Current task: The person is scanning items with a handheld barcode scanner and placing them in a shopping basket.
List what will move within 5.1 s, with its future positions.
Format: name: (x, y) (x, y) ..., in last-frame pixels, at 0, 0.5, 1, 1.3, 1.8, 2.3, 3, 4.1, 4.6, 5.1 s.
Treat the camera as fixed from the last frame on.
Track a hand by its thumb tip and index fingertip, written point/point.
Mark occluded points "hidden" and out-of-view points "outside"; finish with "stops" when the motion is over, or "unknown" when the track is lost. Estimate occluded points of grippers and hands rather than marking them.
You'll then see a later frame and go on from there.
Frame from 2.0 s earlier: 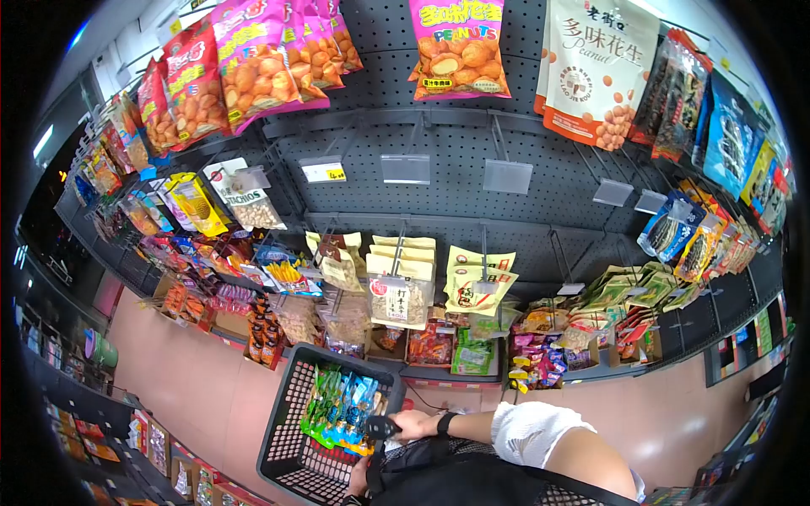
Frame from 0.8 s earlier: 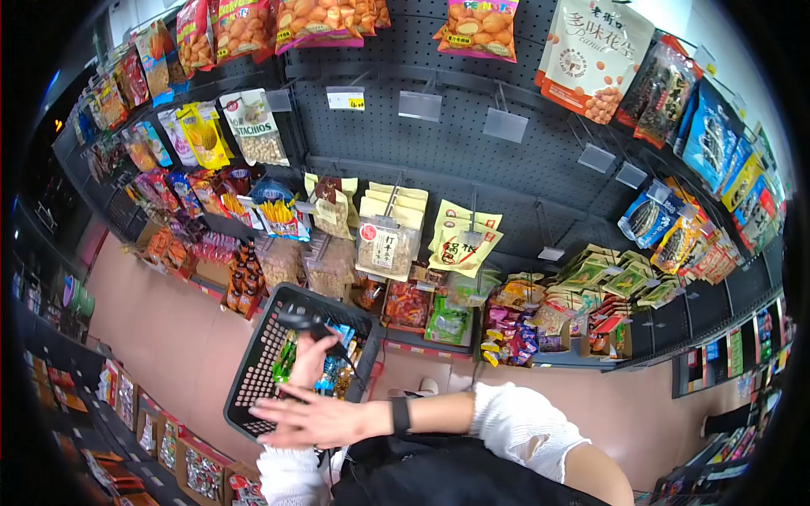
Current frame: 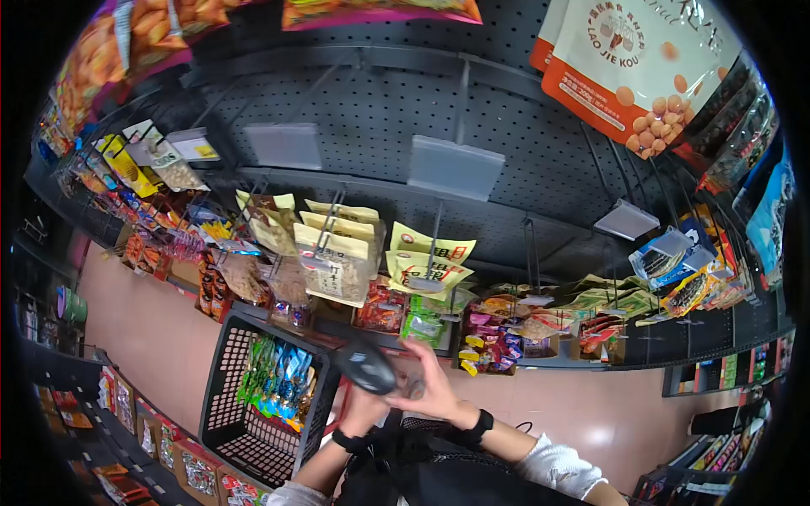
black handheld barcode scanner: (366, 368) (516, 362) (527, 372) (522, 370) (306, 425) (302, 418) (362, 417) (506, 408) (529, 394) (390, 421)
pale yellow rice cracker bag: (427, 277) (423, 276) (421, 295) (390, 346) (202, 421) (240, 410) (206, 360) (249, 363) stops
pale yellow rice cracker bag: (432, 247) (432, 247) (432, 247) (432, 247) (432, 247) (432, 247) (432, 247) (428, 252) (431, 317) (267, 440)
left hand: (397, 390)/(396, 376) (403, 284)/(393, 263) (405, 301)/(408, 303) (351, 322)/(363, 321) (199, 386)/(208, 394) (215, 397)/(224, 396) (194, 383)/(187, 373) (417, 260)/(409, 242) (414, 330)/(415, 323) (251, 399)/(261, 406)
right hand: (389, 396)/(404, 343) (499, 371)/(504, 361) (512, 379)/(516, 371) (507, 375)/(509, 367) (319, 448)/(301, 418) (303, 437)/(300, 423) (357, 434)/(361, 422) (496, 423)/(501, 413) (517, 406)/(519, 399) (400, 445)/(386, 416)

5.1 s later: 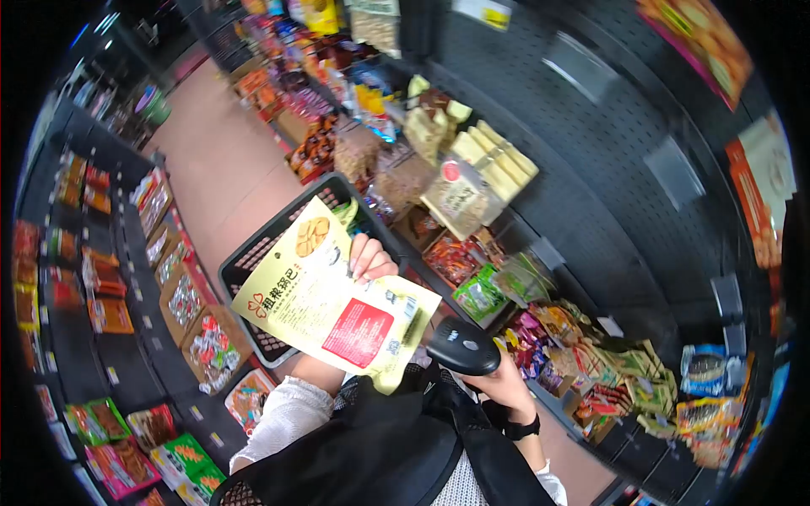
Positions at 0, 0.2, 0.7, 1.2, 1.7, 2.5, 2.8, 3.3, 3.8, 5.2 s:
black handheld barcode scanner: (462, 347) (395, 309) (372, 279) (384, 277) (396, 295) (532, 348) (544, 340) (499, 348) (384, 306) (355, 291)
pale yellow rice cracker bag: (335, 297) (277, 293) (300, 206) (330, 222) (330, 216) (335, 222) stops
tan and clear sunflower seed bag: (462, 199) (462, 199) (462, 199) (462, 199) (462, 199) (468, 203) (456, 195) (369, 303) (257, 332) (279, 307)
left hand: (349, 248)/(352, 261) (271, 241)/(276, 257) (296, 214)/(292, 212) (331, 237)/(332, 226) (319, 224)/(317, 211) (441, 177)/(441, 183) (425, 189)/(423, 191) (320, 246)/(327, 245) (225, 271)/(238, 285) (287, 320)/(281, 317)
right hand: (456, 374)/(461, 340) (394, 339)/(389, 314) (363, 295)/(368, 282) (373, 291)/(379, 284) (388, 309)/(394, 301) (519, 357)/(522, 350) (526, 353)/(529, 344) (491, 374)/(497, 342) (387, 342)/(380, 306) (354, 306)/(359, 295)

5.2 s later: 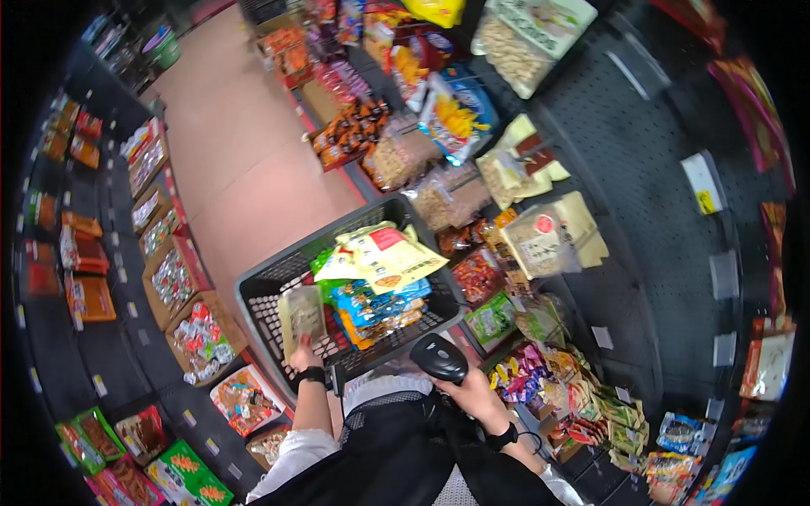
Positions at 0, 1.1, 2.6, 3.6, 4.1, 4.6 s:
black handheld barcode scanner: (439, 358) (577, 379) (395, 454) (466, 398) (528, 389) (571, 412)
tan and clear sunflower seed bag: (302, 320) (277, 310) stops
tan and clear sunflower seed bag: (545, 239) (555, 255) (266, 423) (312, 328) (287, 309) (287, 309)
tan and clear sunflower seed bag: (586, 228) (586, 228) (586, 228) (586, 228) (586, 228) (568, 237)
left hand: (307, 332)/(300, 327) (543, 238)/(541, 224) (240, 379)/(247, 389) (302, 350)/(297, 354) (444, 324)/(453, 318) (568, 221)/(568, 195)
right hand: (439, 375)/(443, 361) (570, 390)/(572, 381) (393, 478)/(392, 439) (455, 412)/(456, 405) (520, 403)/(521, 395) (563, 419)/(564, 413)

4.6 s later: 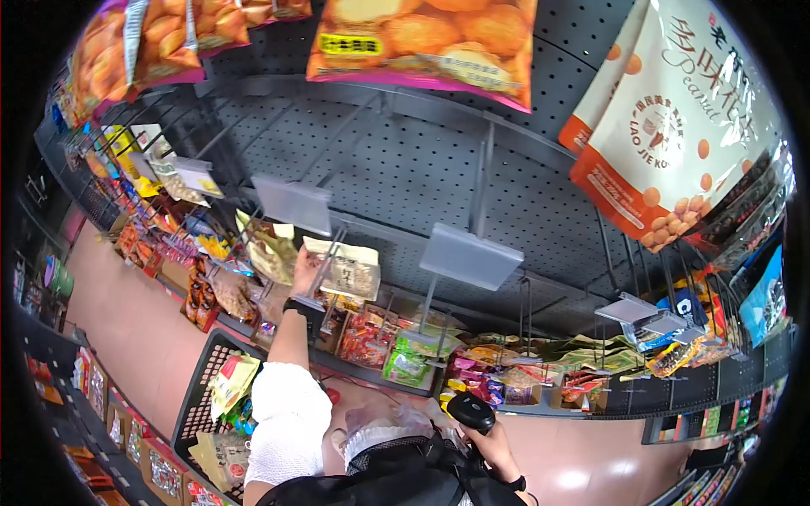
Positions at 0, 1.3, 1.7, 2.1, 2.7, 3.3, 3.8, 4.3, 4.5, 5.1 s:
black handheld barcode scanner: (471, 412) (372, 470) outside (212, 485) (248, 457) (282, 457) (371, 436) (408, 422) (400, 417) (395, 412)
tan and clear sunflower seed bag: (343, 268) (261, 453) (215, 502) outside (248, 450) (248, 462) (233, 467) stops
cream and brown nut bag: (267, 248) (267, 248) (267, 248) (267, 248) (267, 248) (267, 248) (267, 248) (266, 248) (263, 247) (258, 273)
left hand: (328, 257)/(317, 235) (192, 449)/(196, 456) (149, 498)/(148, 496) outside (208, 476)/(204, 472) (220, 495)/(204, 487) (259, 425)/(257, 417) (280, 269)/(241, 249) (275, 257)/(234, 243) (254, 269)/(253, 266)
right hand: (463, 426)/(465, 417) (365, 493)/(363, 462) outside/(244, 499) (225, 505)/(207, 479) (252, 475)/(248, 460) (283, 475)/(284, 460) (366, 451)/(371, 443) (397, 435)/(403, 427) (391, 433)/(398, 427) (383, 426)/(389, 418)

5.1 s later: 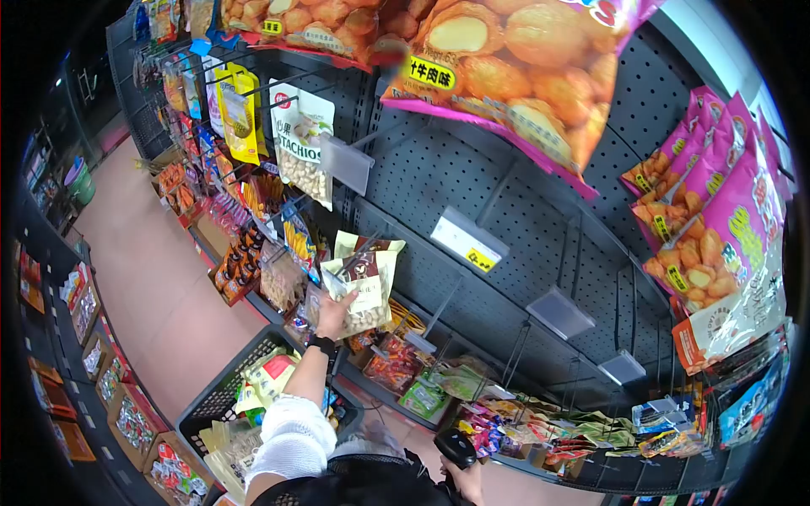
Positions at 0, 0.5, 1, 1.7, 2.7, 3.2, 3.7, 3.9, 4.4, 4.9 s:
black handheld barcode scanner: (456, 448) (461, 459) outside (313, 470) (362, 446) (456, 425) (463, 429) (455, 433) (432, 443) (357, 465)
cream and brown nut bag: (357, 292) (300, 413) (270, 482) (207, 419) (219, 420) stops
cream and brown nut bag: (377, 257) (377, 257) (377, 257) (377, 257) (377, 257) (377, 257) (369, 253) (375, 262) (337, 316) (251, 424)
left hand: (357, 289)/(352, 283) (315, 389)/(321, 396) (284, 480)/(288, 481) (173, 428)/(177, 425) (199, 423)/(177, 426) (388, 286)/(342, 250) (381, 260)/(357, 235) (390, 265)/(363, 231) (347, 319)/(307, 281) (228, 421)/(255, 381)
right hand: (443, 458)/(447, 452) (454, 475)/(456, 458) outside (308, 486)/(306, 472) (360, 462)/(361, 444) (450, 437)/(451, 425) (458, 445)/(475, 422) (451, 446)/(462, 430) (422, 458)/(430, 440) (354, 486)/(350, 461)

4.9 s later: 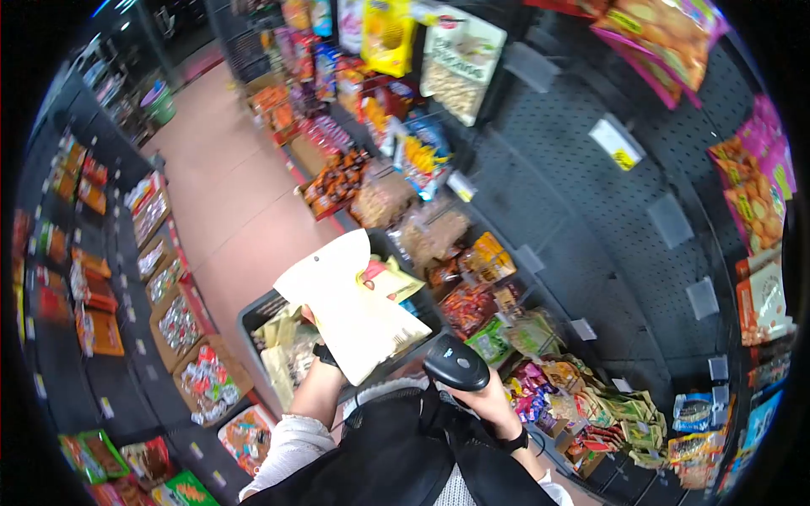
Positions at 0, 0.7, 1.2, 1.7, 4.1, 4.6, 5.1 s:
black handheld barcode scanner: (456, 363) (393, 359) (440, 339) (415, 292) hidden hidden hidden
cream and brown nut bag: (351, 305) (291, 323) (302, 340) stops
left hand: (333, 292)/(372, 259) (286, 329)/(265, 314) (264, 383)/(255, 381) (276, 383)/(271, 385) unknown
right hand: (445, 387)/(449, 358) (384, 376)/(389, 361) (434, 352)/(435, 344) (413, 303)/(420, 286) unknown

